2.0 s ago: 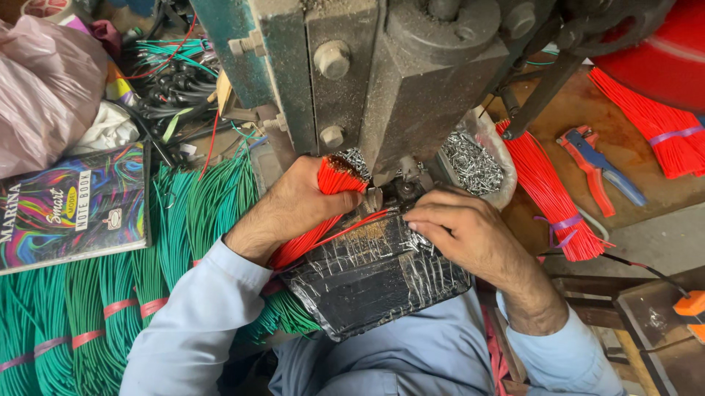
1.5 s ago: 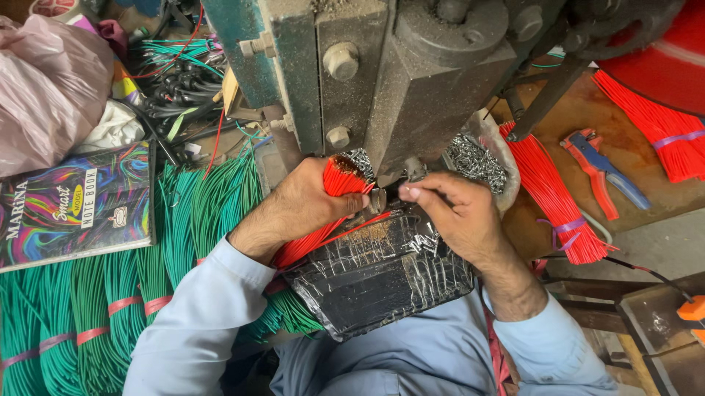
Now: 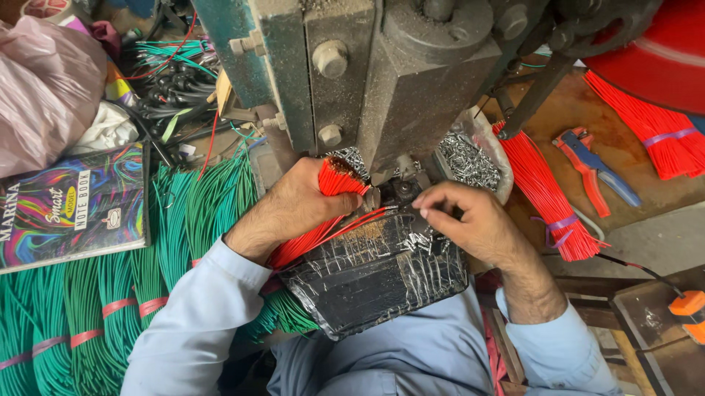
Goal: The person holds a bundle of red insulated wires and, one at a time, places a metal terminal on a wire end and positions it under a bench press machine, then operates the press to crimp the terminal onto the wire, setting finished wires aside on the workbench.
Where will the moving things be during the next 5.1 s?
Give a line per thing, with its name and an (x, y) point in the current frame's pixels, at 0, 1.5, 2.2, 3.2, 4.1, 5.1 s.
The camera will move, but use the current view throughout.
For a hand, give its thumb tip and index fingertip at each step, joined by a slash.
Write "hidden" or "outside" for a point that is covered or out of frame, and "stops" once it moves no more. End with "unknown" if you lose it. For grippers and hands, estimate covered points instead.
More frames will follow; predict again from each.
small metal terminal: hidden (406, 197) (375, 188) hidden hidden hidden
small metal terminal: hidden hidden hidden (418, 220) (381, 185) hidden
right hand: (426, 216)/(423, 209) (412, 204)/(409, 192) (387, 189)/(386, 186) (423, 222)/(418, 216) (394, 184)/(389, 178) (414, 235)/(410, 225)

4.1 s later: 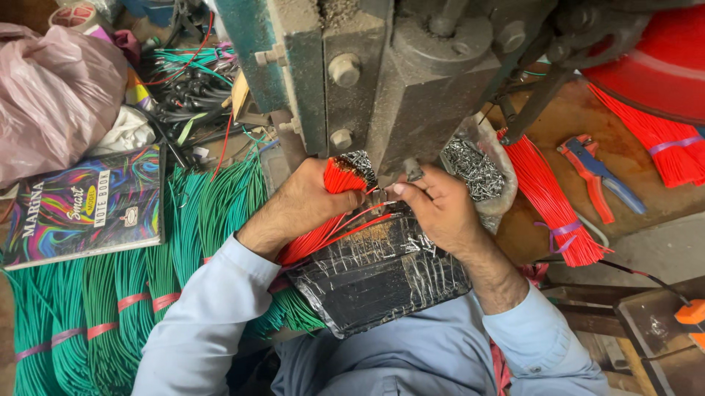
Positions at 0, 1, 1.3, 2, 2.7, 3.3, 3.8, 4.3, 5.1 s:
small metal terminal: hidden hidden hidden (390, 228) (383, 189) (379, 192) hidden hidden hidden
small metal terminal: hidden hidden hidden hidden hidden hidden hidden (394, 188) (378, 190)
right hand: (400, 188)/(395, 182) (419, 238)/(414, 229) (419, 218)/(416, 211) (397, 234)/(401, 228) (398, 189)/(393, 184) (393, 192)/(393, 191) (424, 221)/(425, 210) (412, 192)/(404, 187) (390, 193)/(388, 191)

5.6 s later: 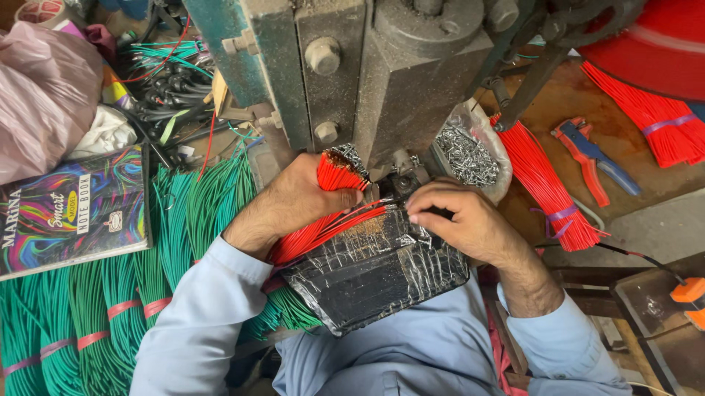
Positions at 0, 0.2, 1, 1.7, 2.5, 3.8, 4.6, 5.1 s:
small metal terminal: hidden hidden hidden (406, 220) (374, 182) (383, 182) (373, 183) hidden
right hand: (415, 220)/(414, 215) (414, 187)/(408, 182) (384, 185)/(384, 181) (414, 222)/(416, 217) (385, 185)/(385, 183) (397, 189)/(390, 183) (388, 187)/(385, 181) (415, 189)/(411, 180)

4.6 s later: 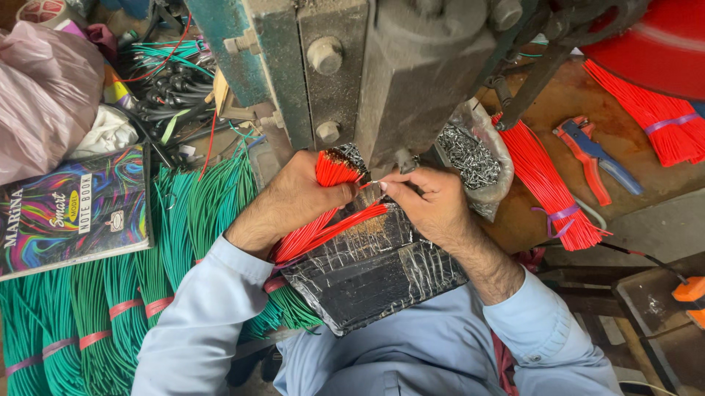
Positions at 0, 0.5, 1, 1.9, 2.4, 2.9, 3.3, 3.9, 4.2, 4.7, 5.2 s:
small metal terminal: hidden hidden (418, 220) (378, 181) (377, 184) hidden hidden hidden hidden hidden hidden
small metal terminal: hidden hidden hidden hidden hidden hidden (411, 222) (378, 180) (374, 181) (371, 182) hidden
right hand: (389, 186)/(386, 180) (417, 189)/(413, 179) (422, 219)/(422, 211) (398, 186)/(396, 175) (388, 183)/(386, 179) (420, 223)/(412, 217) (416, 225)/(412, 216) (391, 181)/(389, 178) (387, 183)/(386, 180) (388, 194)/(382, 183) (410, 228)/(415, 222)

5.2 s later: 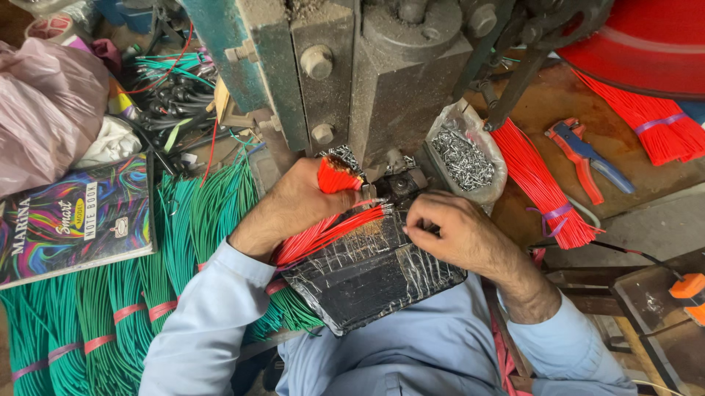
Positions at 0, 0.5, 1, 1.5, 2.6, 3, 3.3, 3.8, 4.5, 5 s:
bundle of red wires: (317, 227) (318, 226) (317, 226) (316, 225) (318, 224) (318, 225) (317, 227) (331, 221) (347, 208) (337, 215)
small metal terminal: (404, 229) (379, 183) (371, 185) hidden hidden hidden hidden hidden hidden hidden
small metal terminal: hidden hidden hidden hidden (375, 183) (376, 187) (388, 207) hidden hidden hidden
small metal terminal: hidden hidden hidden hidden hidden hidden hidden hidden (429, 184) (393, 178)
left hand: (356, 200)/(357, 191) (350, 195)/(355, 196) (350, 197)/(355, 193) (352, 197)/(357, 195) (350, 194)/(356, 191) (350, 196)/(358, 192) (353, 200)/(360, 194) (363, 196)/(368, 190) (374, 187)/(374, 183) (362, 193)/(367, 190)
right hand: (408, 230)/(412, 223) (390, 182)/(386, 179) (382, 186)/(381, 184) (424, 220)/(418, 211) (387, 184)/(385, 182) (387, 186)/(386, 185) (407, 207)/(399, 202) (429, 221)/(429, 213) (435, 185)/(434, 173) (402, 178)/(405, 173)

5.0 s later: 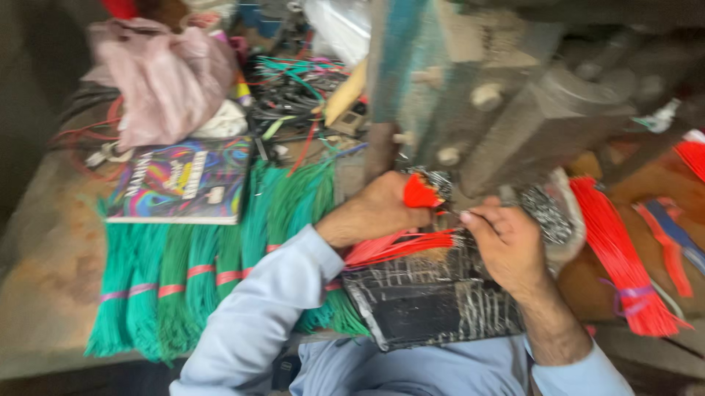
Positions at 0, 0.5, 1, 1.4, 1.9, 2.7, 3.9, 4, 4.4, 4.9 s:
bundle of red wires: (399, 235) (382, 240) (381, 240) (379, 239) (381, 238) (386, 239) (379, 240) stops
small metal terminal: (457, 215) (436, 216) (445, 221) hidden hidden hidden hidden hidden hidden hidden
small metal terminal: hidden hidden hidden hidden hidden hidden (481, 269) (474, 261) (475, 246) (447, 216)
left hand: (429, 221)/(434, 218) (418, 220)/(424, 215) (419, 221)/(422, 218) (424, 225)/(421, 222) (421, 225)/(428, 219) (423, 221)/(425, 216) (415, 225)/(421, 222) (417, 225)/(423, 220) (419, 228)/(426, 221) (416, 222)/(422, 222)
right hand: (467, 216)/(471, 212) (450, 220)/(448, 218) (450, 220)/(446, 216) (467, 241)/(461, 234) (489, 250)/(487, 245) (454, 220)/(452, 218) (493, 278)/(494, 270) (485, 273)/(488, 264) (486, 252)/(477, 243) (459, 218)/(456, 216)

